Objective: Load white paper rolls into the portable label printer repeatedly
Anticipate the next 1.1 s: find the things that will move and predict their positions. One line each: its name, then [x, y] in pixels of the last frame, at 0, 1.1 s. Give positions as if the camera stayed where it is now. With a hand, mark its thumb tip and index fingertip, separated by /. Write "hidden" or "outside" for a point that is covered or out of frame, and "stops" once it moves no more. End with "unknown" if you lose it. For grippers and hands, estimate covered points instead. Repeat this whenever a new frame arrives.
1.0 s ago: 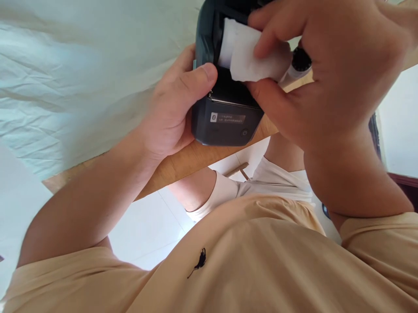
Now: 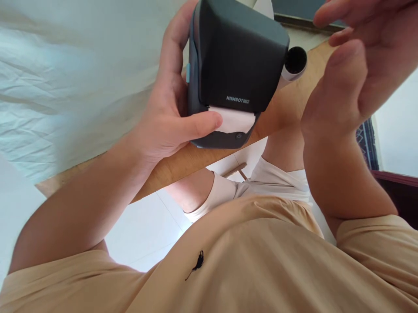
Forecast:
white paper roll with narrow core: [233, 120] [221, 134]
left hand: [223, 108]/outside [223, 106]/[222, 57]
right hand: [333, 33]/[311, 7] [307, 46]/[273, 50]

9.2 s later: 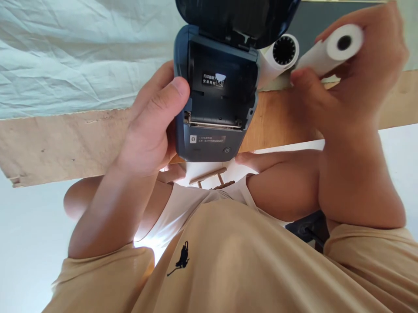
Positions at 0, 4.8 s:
dark portable label printer: [217, 94] [208, 100]
white paper roll with wide black core: [276, 59] [219, 137]
white paper roll with narrow core: [329, 52] [338, 26]
left hand: [185, 80]/[212, 78] [208, 129]/[178, 36]

